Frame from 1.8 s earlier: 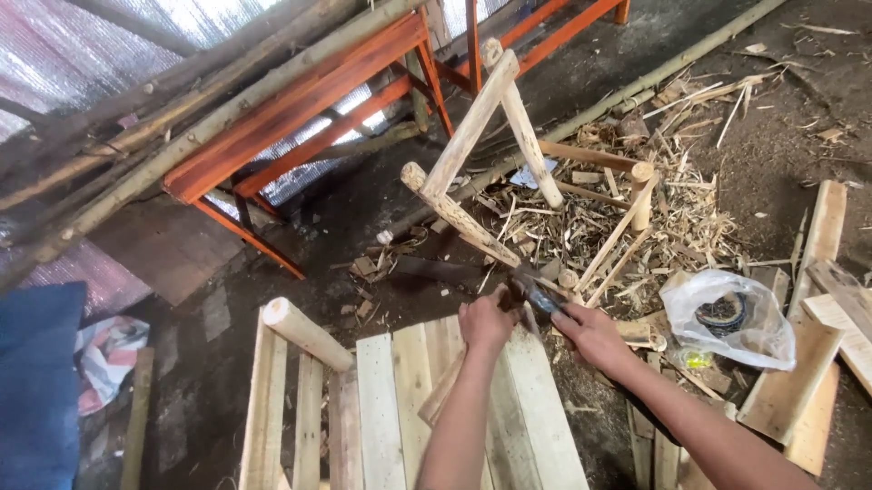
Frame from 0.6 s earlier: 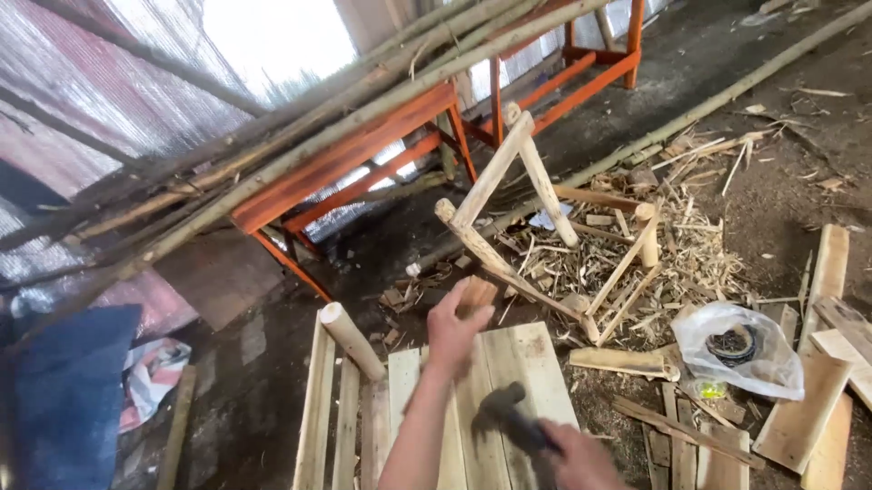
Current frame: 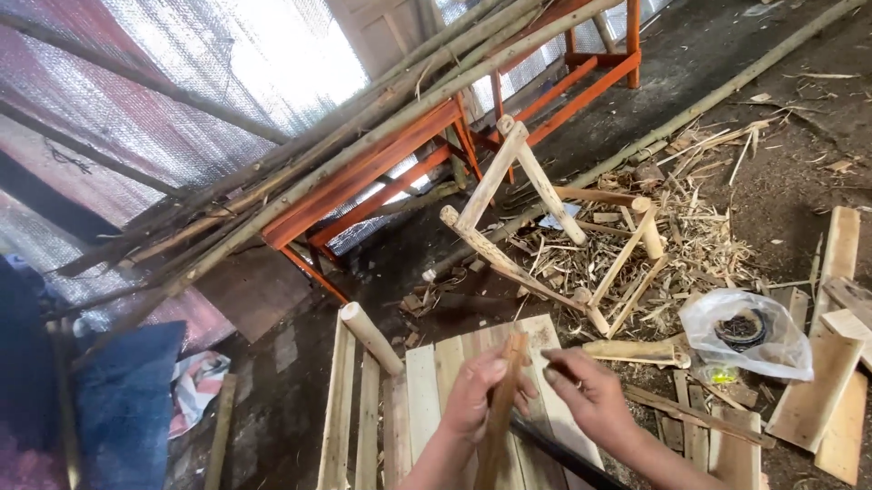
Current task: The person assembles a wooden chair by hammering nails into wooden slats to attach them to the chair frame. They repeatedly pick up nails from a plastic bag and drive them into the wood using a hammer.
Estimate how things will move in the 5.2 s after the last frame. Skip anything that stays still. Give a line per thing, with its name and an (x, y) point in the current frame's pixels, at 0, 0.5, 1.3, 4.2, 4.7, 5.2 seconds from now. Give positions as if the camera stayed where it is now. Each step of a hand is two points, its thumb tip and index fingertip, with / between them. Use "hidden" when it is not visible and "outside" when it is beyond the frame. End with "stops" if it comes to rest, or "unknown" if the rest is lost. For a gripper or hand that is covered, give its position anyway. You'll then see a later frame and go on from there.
short brown wooden slat: (499, 415) (513, 438) (517, 408) hidden hidden hidden
small metal nail: (526, 357) (538, 364) (563, 370) hidden hidden hidden
left hand: (510, 362)/(532, 363) (529, 378)/(546, 353) (549, 375)/(537, 338) unknown
right hand: (550, 376)/(539, 357) (542, 399)/(534, 362) (571, 366)/(562, 368) (749, 363)/(753, 359) (729, 348)/(737, 350) (734, 317)/(734, 317)

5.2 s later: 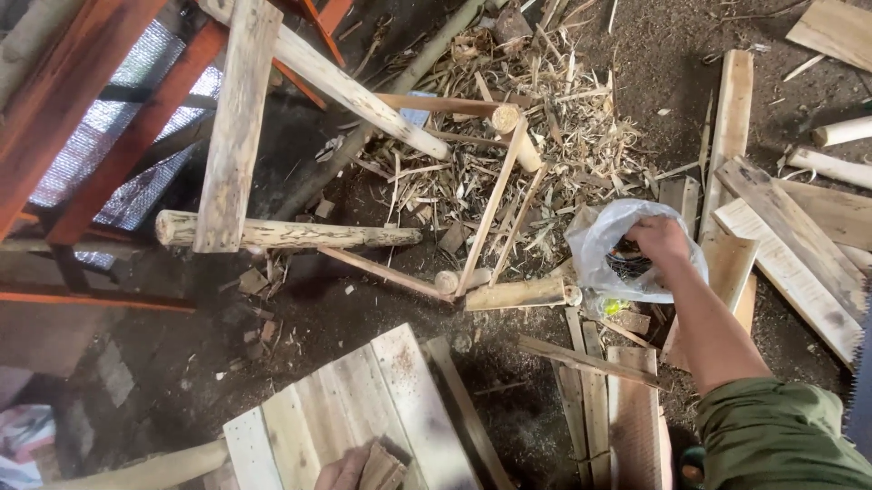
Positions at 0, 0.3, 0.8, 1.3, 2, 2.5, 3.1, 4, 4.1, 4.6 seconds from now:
short brown wooden slat: hidden (376, 489) outside outside outside (360, 436) (361, 425) (381, 455) (380, 460) (381, 447)
small metal nail: hidden hidden (554, 323) hidden hidden (485, 470) (478, 459) (502, 419) (496, 403) (436, 356)
right hand: (633, 234)/(631, 230) (630, 247)/(633, 251) (560, 326)/(555, 326) outside outside (486, 475)/(486, 479) (484, 467)/(480, 466) (503, 418)/(506, 410) (497, 418)/(495, 393) (441, 366)/(437, 357)

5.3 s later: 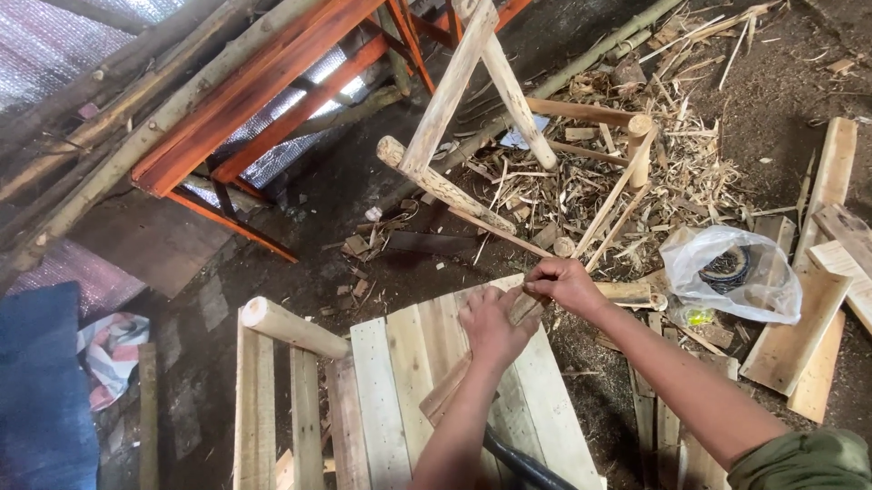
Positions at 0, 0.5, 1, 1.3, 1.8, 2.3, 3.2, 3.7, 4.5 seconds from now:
black claw hammer: (516, 463) (516, 463) (516, 463) (516, 463) (516, 463) (516, 463) (576, 466) (645, 385) (612, 350)
left hand: (535, 325)/(521, 295) (535, 325)/(521, 296) (529, 306)/(522, 292) (527, 301)/(524, 296) (528, 299)/(526, 299) (526, 296)/(523, 297) (537, 289)/(531, 293) stops
right hand: (525, 293)/(526, 290) (527, 291)/(527, 286) (528, 290)/(528, 285) (529, 292)/(529, 287) (529, 285)/(529, 285) (532, 311)/(535, 296) outside/(605, 459) (641, 404)/(635, 379) (597, 340)/(591, 342)

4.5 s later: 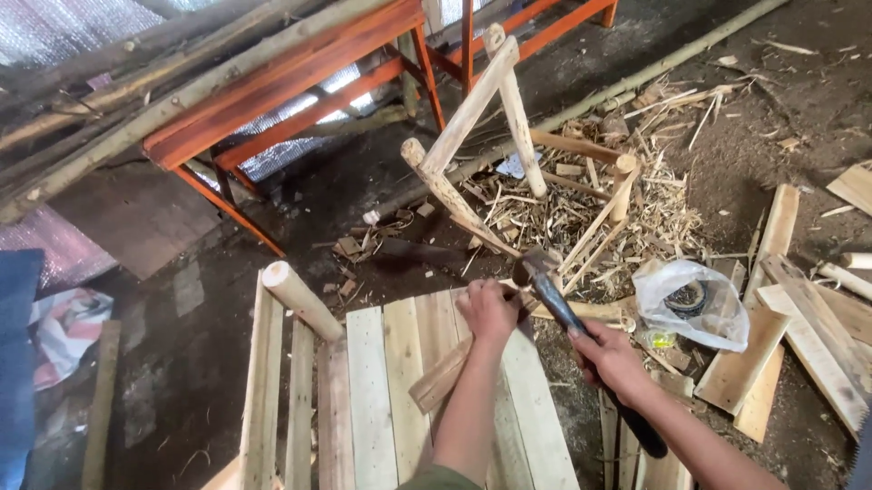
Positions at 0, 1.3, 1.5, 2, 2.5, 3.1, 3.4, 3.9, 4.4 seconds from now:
black claw hammer: (586, 343) (583, 338) (580, 329) (581, 323) (579, 329) (599, 337) (601, 334) (595, 338) (569, 296)
short brown wooden slat: (469, 351) (468, 350) (467, 350) (469, 351) (468, 350) (466, 346) (468, 334) (466, 318) (463, 320)
left hand: (523, 295)/(507, 295) (515, 317)/(511, 298) (524, 315)/(507, 298) (510, 319)/(508, 308) (509, 320)/(506, 310) (523, 319)/(509, 312) (512, 303)/(504, 291) stops
right hand: (572, 340)/(566, 342) (572, 334)/(563, 311) (571, 324)/(562, 308) (573, 313)/(562, 303) (572, 318)/(562, 310) (591, 332)/(578, 316) (594, 333)/(581, 313) (587, 330)/(577, 307) (561, 292)/(555, 280)

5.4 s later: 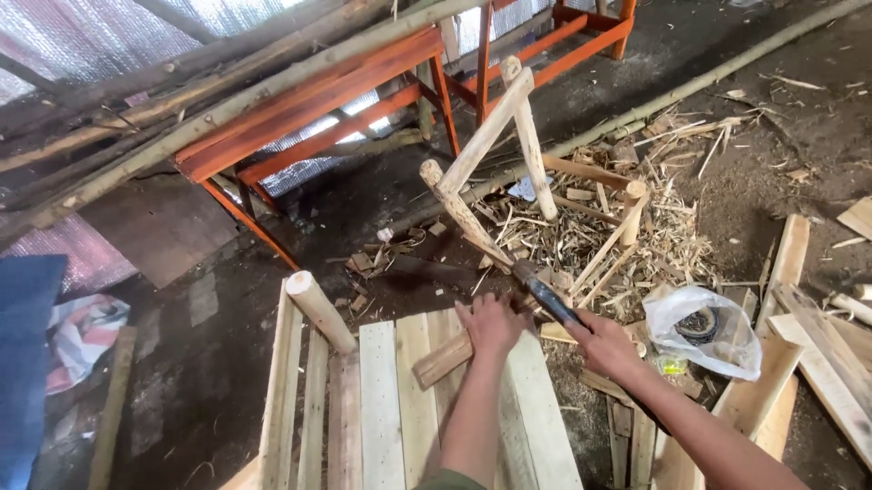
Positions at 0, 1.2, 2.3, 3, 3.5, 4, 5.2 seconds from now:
black claw hammer: (572, 324) (574, 328) (581, 337) (618, 371) (661, 477) outside outside
short brown wooden slat: (474, 340) (477, 342) (474, 341) (474, 338) (491, 352) outside outside
left hand: (521, 318)/(510, 302) (521, 323)/(512, 309) (526, 316)/(510, 299) (532, 311)/(516, 305) (546, 330)/(536, 290) (506, 448)/(557, 462) outside
right hand: (568, 326)/(565, 322) (570, 326)/(564, 323) (571, 323)/(567, 330) (613, 361)/(615, 381) (653, 482)/(662, 488) outside outside/(592, 481)

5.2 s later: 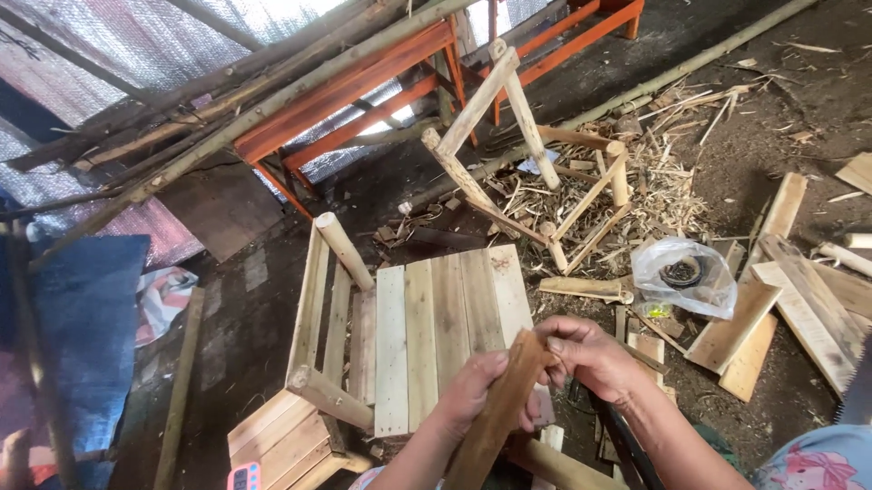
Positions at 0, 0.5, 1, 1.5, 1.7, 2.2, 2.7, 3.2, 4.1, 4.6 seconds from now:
short brown wooden slat: (497, 415) (503, 414) (509, 406) (513, 413) (512, 414) (508, 408) (454, 403) (465, 411) (455, 378) (459, 391)
small metal nail: (544, 346) (550, 347) (534, 337) (535, 339) (536, 337) (550, 338) (547, 335) (545, 332) (563, 326) (573, 323)
left hand: (511, 351)/(545, 381) (517, 354)/(551, 385) (524, 345)/(549, 374) (527, 350)/(553, 380) (523, 347)/(552, 373) (518, 349)/(551, 376) (452, 322)/(485, 336) (470, 335)/(500, 343) (516, 356)/(493, 332) (521, 367)/(503, 340)
right hand: (549, 350)/(536, 343) (559, 360)/(552, 347) (537, 348)/(535, 321) (539, 347)/(537, 331) (540, 342)/(535, 326) (552, 345)/(545, 337) (608, 293)/(594, 292) (552, 333)/(542, 317) (568, 328)/(566, 302) (576, 328)/(574, 315)

